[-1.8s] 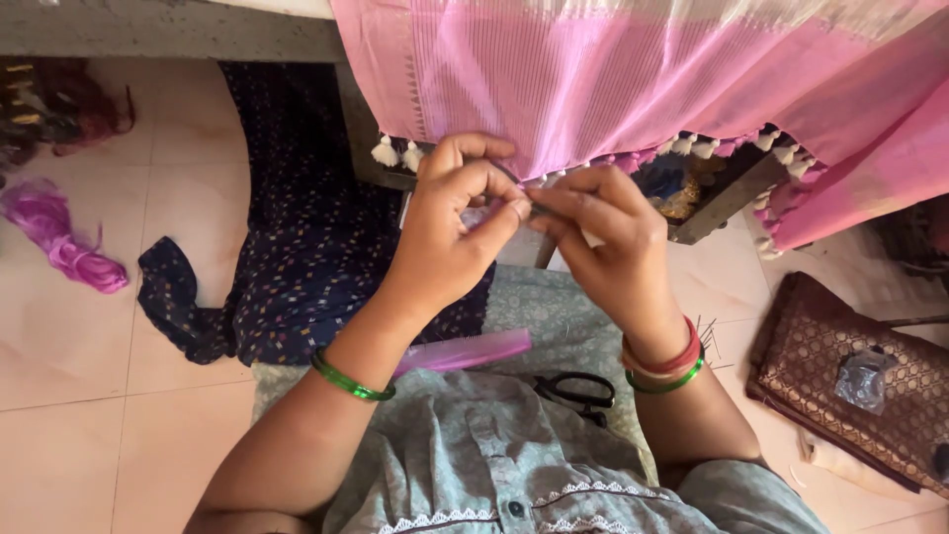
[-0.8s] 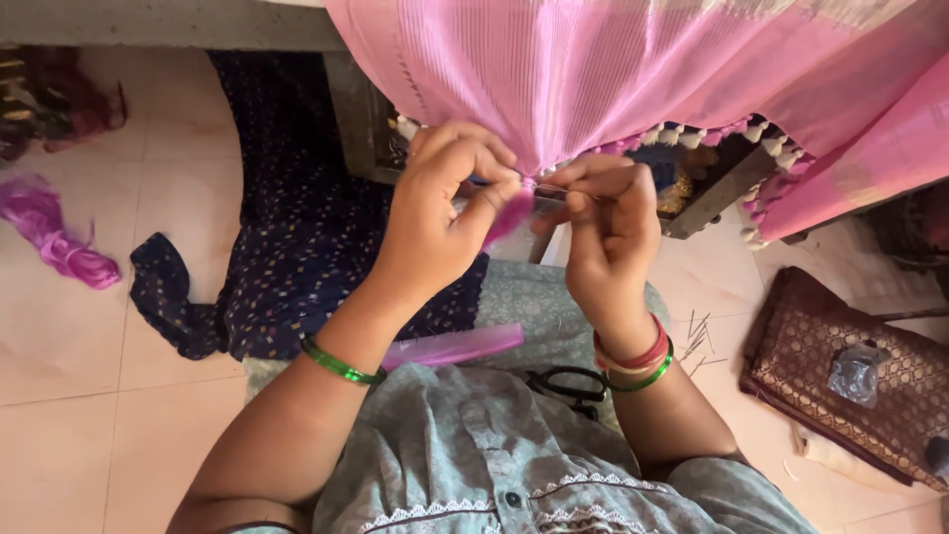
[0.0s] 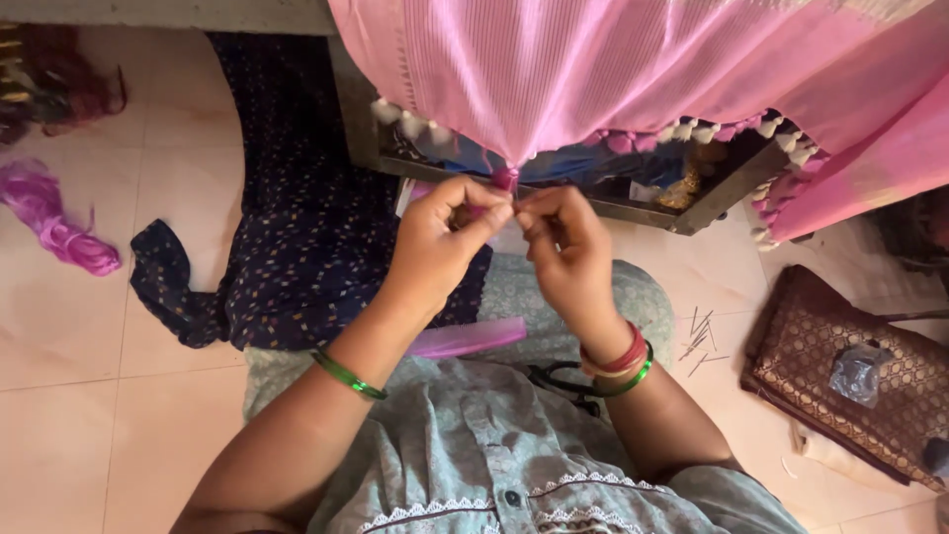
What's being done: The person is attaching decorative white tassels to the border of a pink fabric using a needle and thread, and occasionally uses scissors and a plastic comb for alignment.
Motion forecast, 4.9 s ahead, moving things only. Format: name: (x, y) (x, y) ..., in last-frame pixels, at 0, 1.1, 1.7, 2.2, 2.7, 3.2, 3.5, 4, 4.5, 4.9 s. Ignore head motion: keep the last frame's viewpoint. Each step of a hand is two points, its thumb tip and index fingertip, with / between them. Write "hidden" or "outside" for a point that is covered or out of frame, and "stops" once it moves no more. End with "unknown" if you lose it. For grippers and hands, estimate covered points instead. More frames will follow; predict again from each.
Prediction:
black-handled scissors: (552, 378) (630, 388) (591, 272) (584, 262) (593, 287) (626, 258) (654, 249) (650, 229) (600, 193) (586, 195)
pink fabric with tassels: (623, 68) (575, 85) (583, 69) (580, 65) (597, 65) (594, 65) (600, 67) (584, 68) stops
small pink thread bundle: (497, 193) (467, 184) (475, 209) (459, 228) (478, 181) (474, 199) (487, 184) (479, 196) (484, 195) (480, 202)
left hand: (504, 208)/(497, 208) (493, 174)/(484, 173) (474, 165)/(464, 173) (472, 161)/(463, 172) (495, 147)/(496, 142) (490, 149)/(490, 141) (511, 143)/(515, 136) (498, 153)/(509, 159) (494, 164)/(506, 166) (493, 167)/(504, 169)
right hand: (527, 213)/(531, 212) (674, 426)/(655, 405) (633, 341)/(632, 335) (610, 337)/(623, 327) (609, 357)/(626, 339) (640, 332)/(658, 315) (660, 319)/(685, 300) (663, 302)/(697, 267) (640, 263)/(666, 215) (636, 260)/(655, 210)

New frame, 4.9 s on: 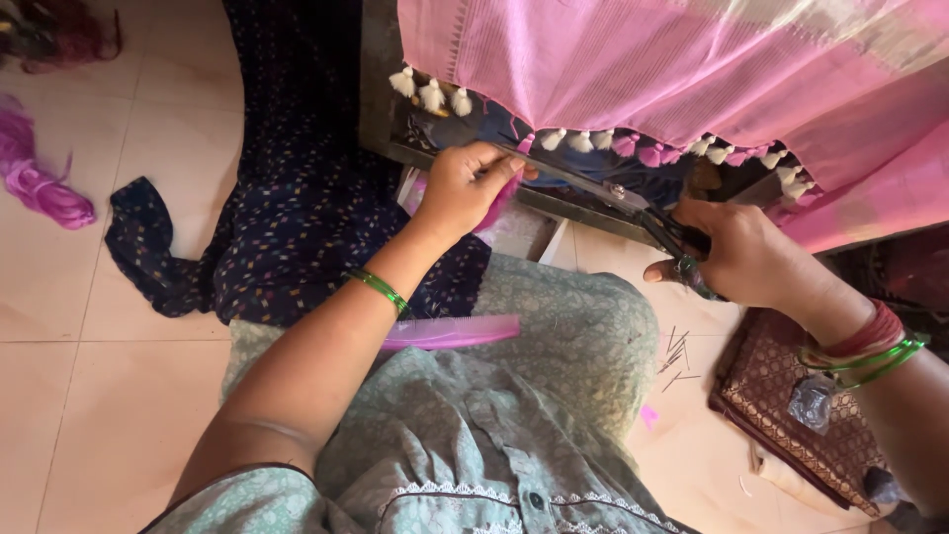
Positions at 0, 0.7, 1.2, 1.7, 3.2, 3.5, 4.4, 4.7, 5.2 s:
black-handled scissors: (626, 200) (618, 206) (613, 325) (546, 385) stops
small pink thread bundle: (501, 196) (503, 198) (486, 204) (568, 251) (501, 212) (521, 220) (645, 249) (568, 248) (622, 257)
left hand: (519, 163)/(528, 166) (516, 168)/(524, 173) (489, 187)/(494, 190) (578, 208)/(590, 216) (533, 214)/(535, 203) (543, 236)/(545, 205) (551, 281)/(555, 209) (559, 275)/(547, 274) (529, 268)/(540, 235)
right hand: (653, 271)/(675, 224) (645, 277)/(665, 246) (649, 369)/(652, 344) (548, 314)/(549, 268) (560, 205)/(579, 162) (552, 207)/(556, 195) (627, 229)/(630, 229) (636, 208)/(634, 210) (618, 244)/(615, 231)

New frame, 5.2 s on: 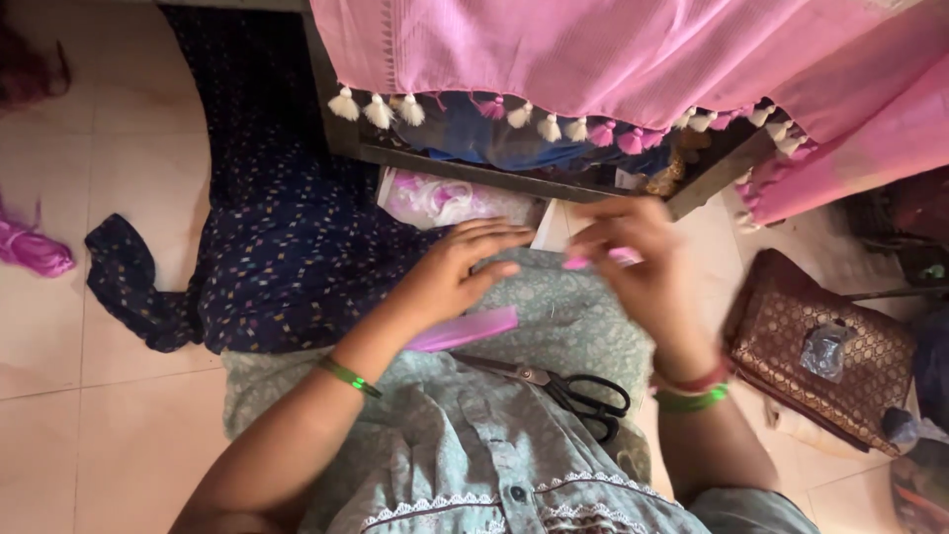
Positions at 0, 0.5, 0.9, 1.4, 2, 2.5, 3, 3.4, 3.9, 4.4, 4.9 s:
pink plastic comb: (457, 329) (457, 329) (417, 336) (593, 296) (750, 304) (695, 288) (633, 322) (539, 339) stops
small pink thread bundle: (601, 258) (480, 293) (371, 213) (535, 265) (660, 305) (636, 298) (457, 186) (425, 200) (402, 198) (375, 212) (390, 205)
sewing needle: hidden hidden (368, 145) hidden hidden hidden (414, 140) (385, 183) (382, 202) (355, 205) (461, 210)
left hand: (511, 276)/(519, 241) (476, 255)/(484, 254) (375, 184)/(381, 186) (568, 282)/(585, 268) (616, 290)/(622, 283) (580, 278)/(580, 283) (430, 174)/(424, 176) (394, 208)/(389, 211) (387, 224)/(386, 232) (358, 234)/(353, 233) (446, 233)/(440, 232)
right hand: (596, 245)/(591, 233) (529, 239)/(531, 223) (459, 334)/(440, 313) (592, 341)/(587, 334) (728, 349)/(736, 342) (707, 342)/(710, 336) (676, 369)/(678, 339) (667, 299)/(646, 298) (579, 226)/(574, 230) (450, 209)/(436, 178) (506, 197)/(493, 185)

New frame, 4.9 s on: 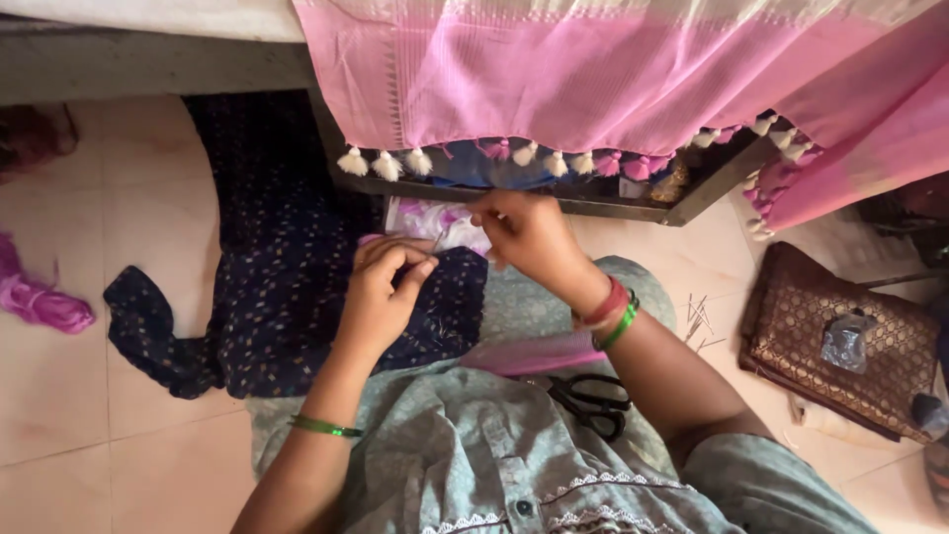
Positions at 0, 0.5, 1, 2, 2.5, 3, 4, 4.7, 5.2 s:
pink fabric with tassels: (593, 77) (593, 77) (593, 77) (564, 98) (567, 114) stops
small pink thread bundle: (371, 240) (458, 248) (547, 256) (534, 278) (513, 218) (515, 226) (517, 222) hidden hidden
left hand: (429, 262)/(423, 262) (469, 287)/(464, 276) (475, 306)/(470, 311) (469, 178)/(468, 170) (492, 228)/(488, 219) (492, 233)/(489, 220) (499, 240)/(492, 225) stops
right hand: (485, 220)/(471, 209) (482, 273)/(474, 256) (670, 184)/(663, 184) (569, 226)/(569, 210) (548, 213)/(515, 193) (546, 208)/(519, 199) stops

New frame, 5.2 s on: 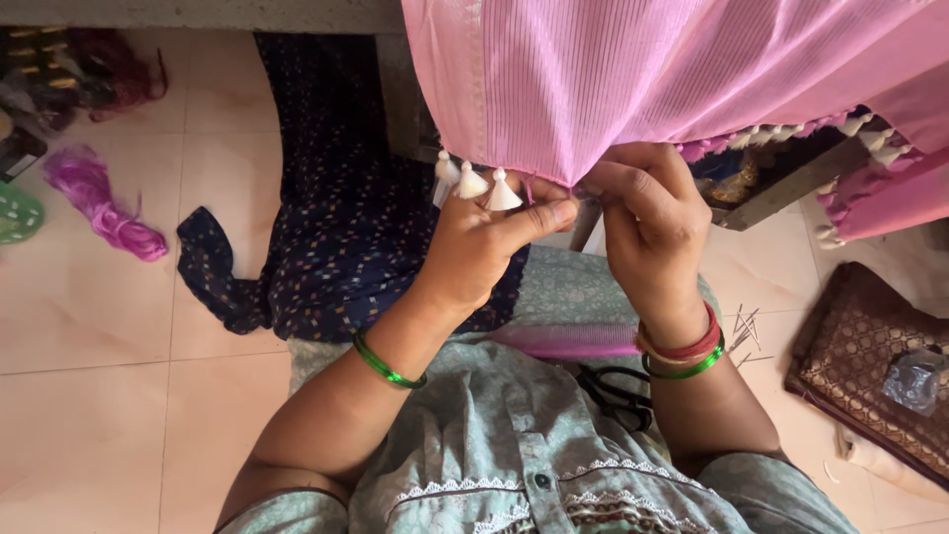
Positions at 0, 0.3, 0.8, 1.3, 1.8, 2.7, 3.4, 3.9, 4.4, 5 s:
pink fabric with tassels: (667, 71) (663, 70) (668, 65) (684, 48) (668, 69) (678, 67) (654, 64) (643, 55) (670, 60) (682, 67)
small pink thread bundle: hidden hidden hidden (561, 232) (537, 228) (539, 252) (547, 249) (553, 247) (546, 257) (574, 191)
left hand: (562, 212)/(554, 190) (563, 213)/(553, 186) (570, 212)/(562, 209) (554, 218)/(545, 218) (551, 205)/(537, 213) (581, 177)/(599, 182) (581, 162)/(593, 171) (585, 152)/(590, 168) (574, 150)/(587, 161) (583, 196)/(588, 193)
right hand: (615, 186)/(589, 168) (611, 189)/(587, 175) (604, 195)/(587, 183) (588, 202)/(570, 190) (587, 206)/(575, 194) (606, 177)/(619, 163) (625, 126)/(649, 130) (618, 118)/(650, 122) (645, 140)/(668, 142) (641, 170)/(664, 168)

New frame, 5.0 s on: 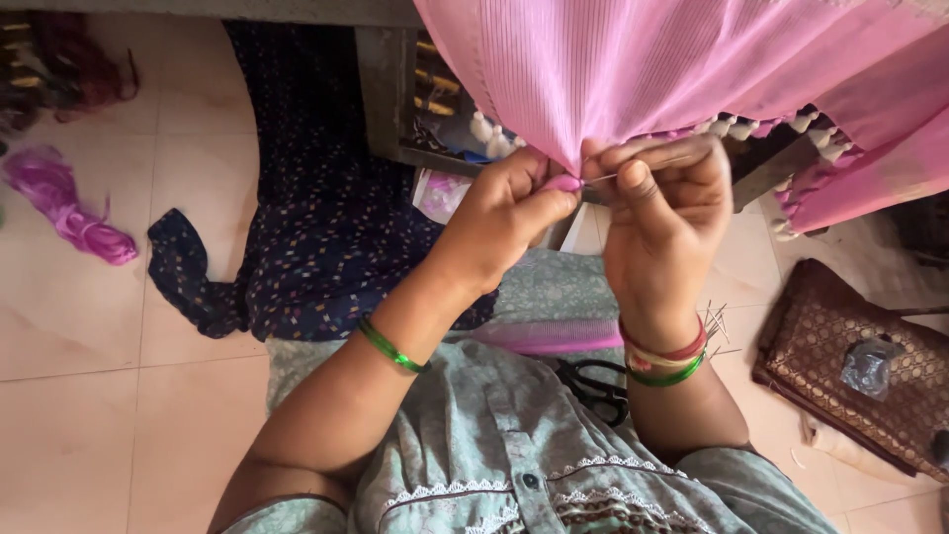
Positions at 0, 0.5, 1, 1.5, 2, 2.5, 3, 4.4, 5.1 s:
pink fabric with tassels: (667, 62) (680, 83) (691, 78) (675, 64) (658, 61) (654, 60) (684, 65) (674, 37) (681, 66)
small pink thread bundle: (562, 185) (570, 213) (579, 224) (556, 222) (545, 180) (551, 177) (552, 183) (558, 231) (579, 209)
left hand: (571, 191)/(576, 188) (582, 224)/(589, 210) (586, 239)/(597, 220) (551, 239)/(551, 189) (535, 208)/(541, 205) (556, 194)/(549, 189) (581, 219)/(577, 208) (584, 147)/(602, 170) (597, 216)/(608, 206)
right hand: (629, 164)/(651, 163) (666, 200)/(670, 204) (651, 226)/(662, 225) (667, 166)/(688, 184) (632, 139)/(654, 149) (611, 157)/(642, 153) (643, 200)/(662, 194) (695, 115)/(716, 123) (707, 209)/(727, 206)

